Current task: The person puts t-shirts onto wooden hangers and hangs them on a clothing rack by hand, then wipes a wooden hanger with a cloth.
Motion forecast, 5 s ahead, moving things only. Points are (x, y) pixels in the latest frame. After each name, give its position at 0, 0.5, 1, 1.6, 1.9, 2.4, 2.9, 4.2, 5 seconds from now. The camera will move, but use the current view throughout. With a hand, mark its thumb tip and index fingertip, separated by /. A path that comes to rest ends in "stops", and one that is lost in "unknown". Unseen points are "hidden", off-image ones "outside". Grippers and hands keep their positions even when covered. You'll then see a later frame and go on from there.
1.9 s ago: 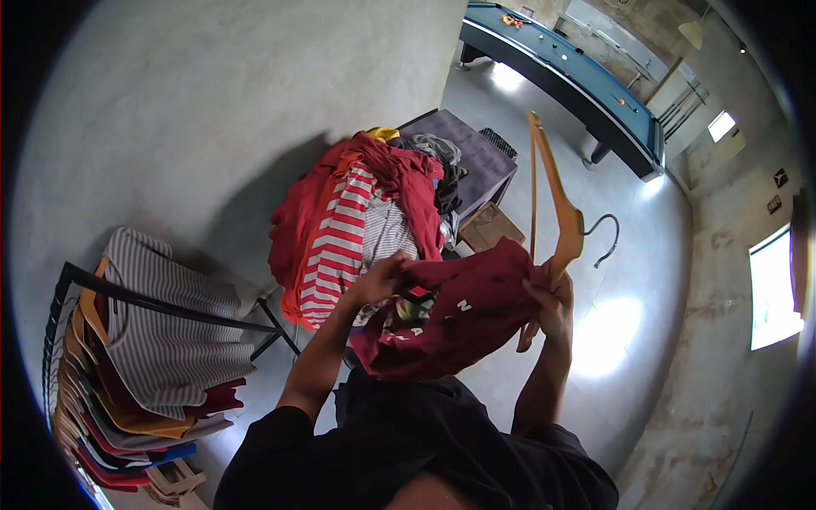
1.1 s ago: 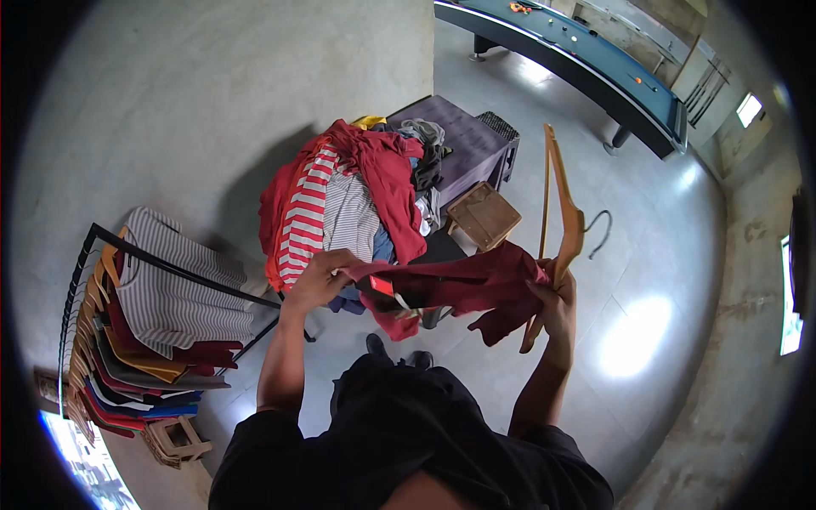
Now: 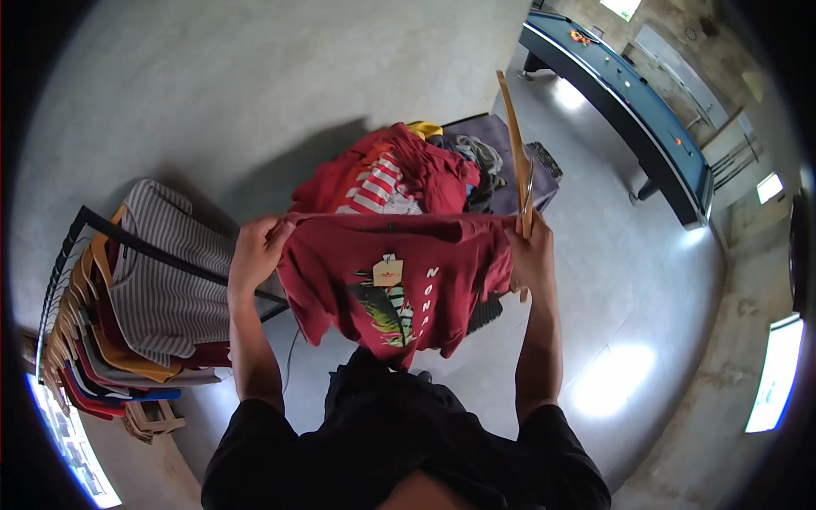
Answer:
maroon t-shirt with leaf print: (393, 280) (350, 188) (368, 212) (375, 230) (375, 229) (381, 235) (386, 239) (394, 226) (351, 196)
wooden hanger with metal hook: (523, 178) (422, 107) (412, 195) (443, 288) (453, 304) (452, 327) (460, 338) hidden hidden
left hand: (291, 223)/(284, 226) (332, 173)/(323, 170) (365, 264)/(354, 234) (393, 327)/(391, 326) (383, 321)/(382, 322) (388, 329)/(382, 323) (364, 316)/(362, 311) (451, 292)/(424, 290) (391, 224)/(387, 224)
right hand: (510, 230)/(519, 224) (416, 139)/(424, 136) (411, 231)/(425, 233) (449, 321)/(461, 322) (464, 341)/(473, 341) (465, 356)/(477, 357) (475, 353)/(481, 349) (412, 301)/(416, 286) (408, 290)/(414, 264)

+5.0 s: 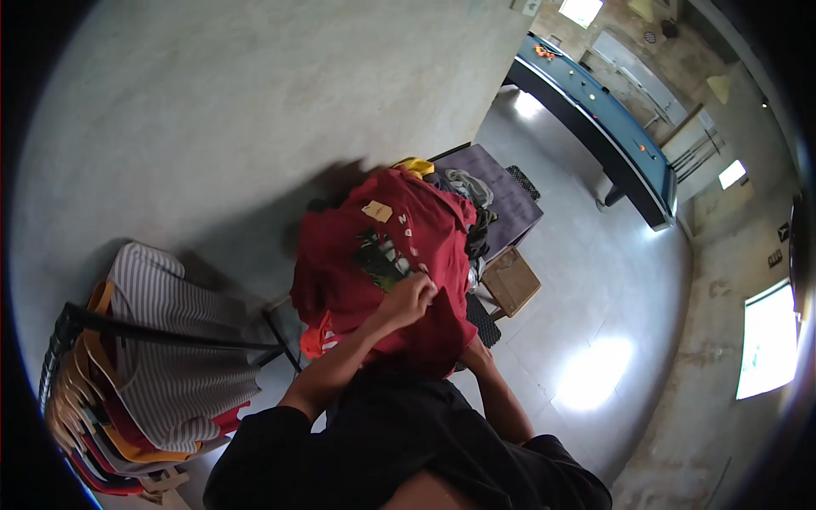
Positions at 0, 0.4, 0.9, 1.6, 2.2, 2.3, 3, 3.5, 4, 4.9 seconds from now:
maroon t-shirt with leaf print: (389, 265) (394, 265) (400, 271) (403, 275) (410, 277) (411, 280) (424, 278) (444, 271) (462, 295) outside
wooden hanger with metal hook: hidden hidden hidden hidden hidden hidden (357, 228) (406, 209) (443, 270) (511, 496)
left hand: (435, 292)/(430, 291) (443, 306)/(437, 294) (409, 282)/(407, 278) (383, 245)/(379, 243) (403, 250)/(397, 230) (393, 251)/(393, 251) (326, 212)/(333, 222) (380, 183)/(380, 193) (432, 255)/(430, 258) outside
right hand: (442, 343)/(444, 318) (447, 315)/(449, 295) (452, 302)/(452, 282) (448, 293)/(449, 274) (449, 301)/(453, 278) (453, 304)/(458, 276) (493, 311)/(502, 292) (501, 291)/(503, 284) (472, 276)/(473, 260) (540, 470)/(548, 463)

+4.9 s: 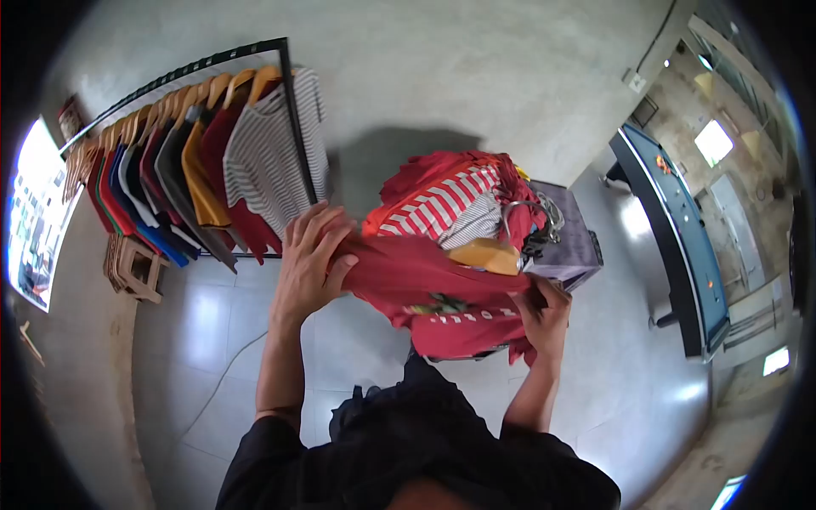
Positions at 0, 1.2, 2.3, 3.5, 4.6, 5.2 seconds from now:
maroon t-shirt with leaf print: (440, 293) (419, 345) (435, 383) (495, 343) (140, 394) (70, 330)
wooden hanger with metal hook: (485, 258) (406, 285) (414, 301) (506, 255) (78, 325) hidden
left hand: (355, 258)/(350, 228) (401, 290)/(388, 282) (397, 313)/(385, 306) (341, 363)/(326, 351) (88, 363)/(82, 345) unknown
right hand: (516, 291)/(527, 278) (509, 349)/(508, 330) (514, 295)/(514, 276) (582, 277)/(592, 260) (111, 310)/(120, 289) (136, 267)/(129, 260)

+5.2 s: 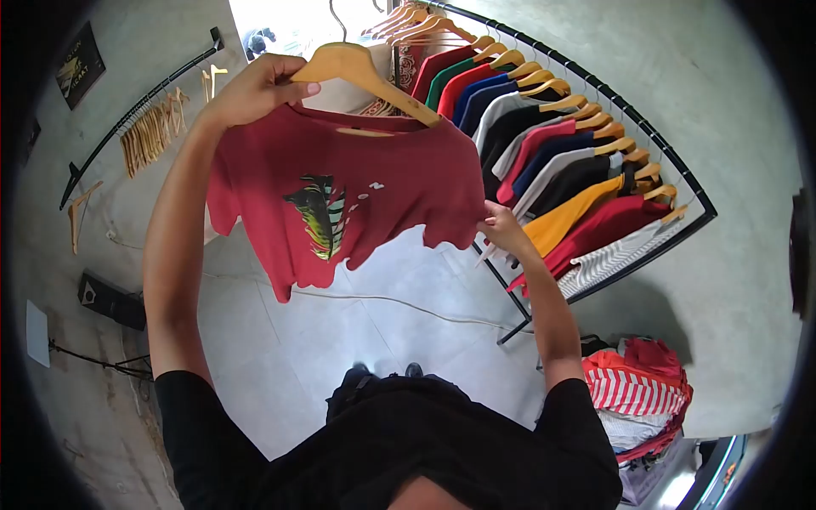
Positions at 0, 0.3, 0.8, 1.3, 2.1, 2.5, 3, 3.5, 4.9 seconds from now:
maroon t-shirt with leaf print: (342, 191) (331, 160) (316, 147) (371, 142) (477, 198) (462, 166) (431, 167) (422, 174) (345, 100)
wooden hanger with metal hook: (347, 66) (327, 54) (312, 60) (423, 91) (529, 144) (524, 145) (467, 144) (483, 141) (376, 90)
left hand: (317, 87)/(310, 91) (302, 74)/(296, 79) (289, 69)/(288, 71) (387, 84)/(385, 82) (494, 111)/(498, 112) (489, 106)/(494, 111) (445, 105)/(451, 111) (445, 94)/(455, 101) (360, 78)/(362, 84)
right hand: (477, 225)/(471, 208) (425, 192)/(434, 175) (428, 208)/(431, 215) (453, 212)/(488, 200) (487, 305)/(490, 314) (418, 311)/(433, 323) (405, 195)/(418, 212) (321, 253)/(321, 260) (319, 84)/(324, 87)

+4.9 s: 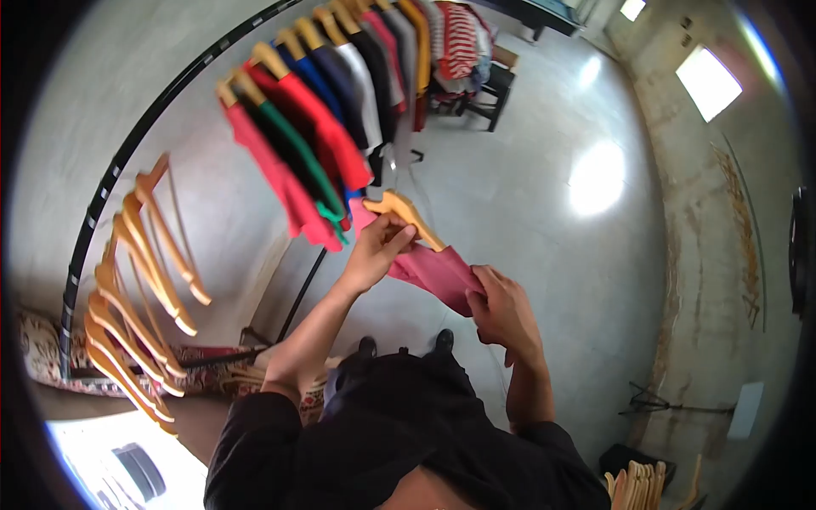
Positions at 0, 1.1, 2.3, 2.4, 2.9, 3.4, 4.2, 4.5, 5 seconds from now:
maroon t-shirt with leaf print: (427, 270) (289, 271) (246, 174) (264, 180) stops
wooden hanger with metal hook: (399, 210) (229, 135) (203, 116) stops
wooden hanger with metal hook: (163, 219) (163, 219) (163, 219) (163, 219) (158, 206) (161, 184) (479, 146) (528, 123) (501, 93)
left hand: (409, 228)/(411, 228) (201, 178)/(203, 172) (247, 210)/(230, 189) (270, 232)/(251, 211) (275, 292)/(251, 270) (309, 281)/(290, 252) (439, 223)/(426, 210) (499, 176)/(487, 172) (513, 122)/(501, 126)
right hand: (476, 290)/(474, 274) (245, 246)/(243, 204) (190, 233)/(196, 204) (184, 267)/(197, 237) (196, 256)/(208, 251) (206, 234)/(217, 224) (467, 236)/(480, 222) (514, 194)/(524, 186) (499, 145)/(509, 137)

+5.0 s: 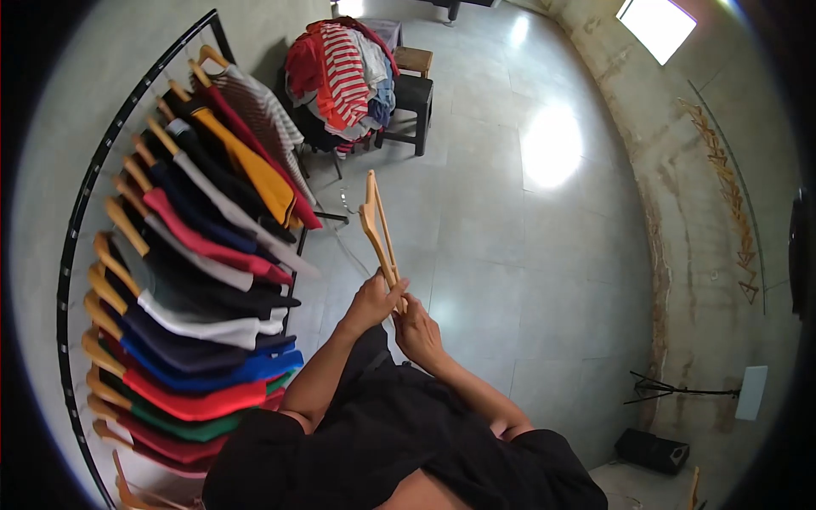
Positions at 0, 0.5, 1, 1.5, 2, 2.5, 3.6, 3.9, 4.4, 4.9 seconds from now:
wooden hanger with metal hook: (376, 232) (392, 106) (443, 62) (435, 30) (388, 5) (348, 5) (336, 14) (324, 17) (305, 17) outside
olive green and dark gray garment: hidden hidden hidden hidden hidden hidden (375, 43) (378, 43) outside outside
left hand: (405, 279)/(392, 273) (381, 151)/(379, 154) (425, 95)/(419, 99) (419, 54)/(415, 58) (382, 22)/(376, 28) (342, 19)/(341, 28) (334, 27)/(339, 32) (322, 31)/(329, 34) (294, 29)/(302, 30) (323, 3)/(308, 2)
right hand: (393, 317)/(405, 298) (390, 179)/(409, 157) (441, 108)/(451, 88) (445, 72)/(443, 42) (399, 34)/(395, 13) (380, 19)/(387, 16) (366, 40)/(367, 41) (374, 45)/(376, 49) outside outside

